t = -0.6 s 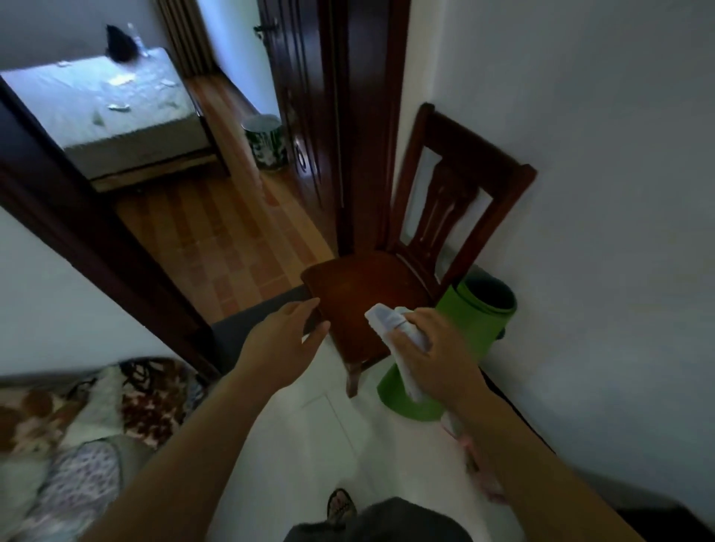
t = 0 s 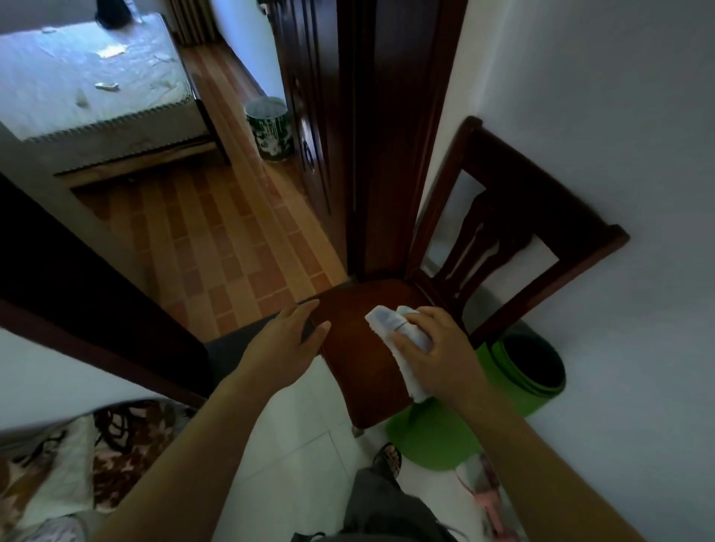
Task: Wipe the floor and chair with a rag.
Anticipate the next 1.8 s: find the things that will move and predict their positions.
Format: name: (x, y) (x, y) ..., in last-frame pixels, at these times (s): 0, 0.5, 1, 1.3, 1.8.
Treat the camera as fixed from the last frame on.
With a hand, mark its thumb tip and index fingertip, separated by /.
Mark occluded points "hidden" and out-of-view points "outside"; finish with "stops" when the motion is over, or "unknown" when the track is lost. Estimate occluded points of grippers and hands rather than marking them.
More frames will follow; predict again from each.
white rag: (397, 338) (393, 249) (411, 233) (408, 285) (401, 330)
left hand: (329, 320)/(319, 296) (346, 225)/(344, 211) (388, 208)/(396, 200) (394, 268)/(404, 261) (384, 324)/(398, 310)
right hand: (394, 330)/(399, 312) (389, 243)/(395, 233) (413, 226)/(420, 224) (409, 279)/(417, 279) (399, 327)/(408, 327)

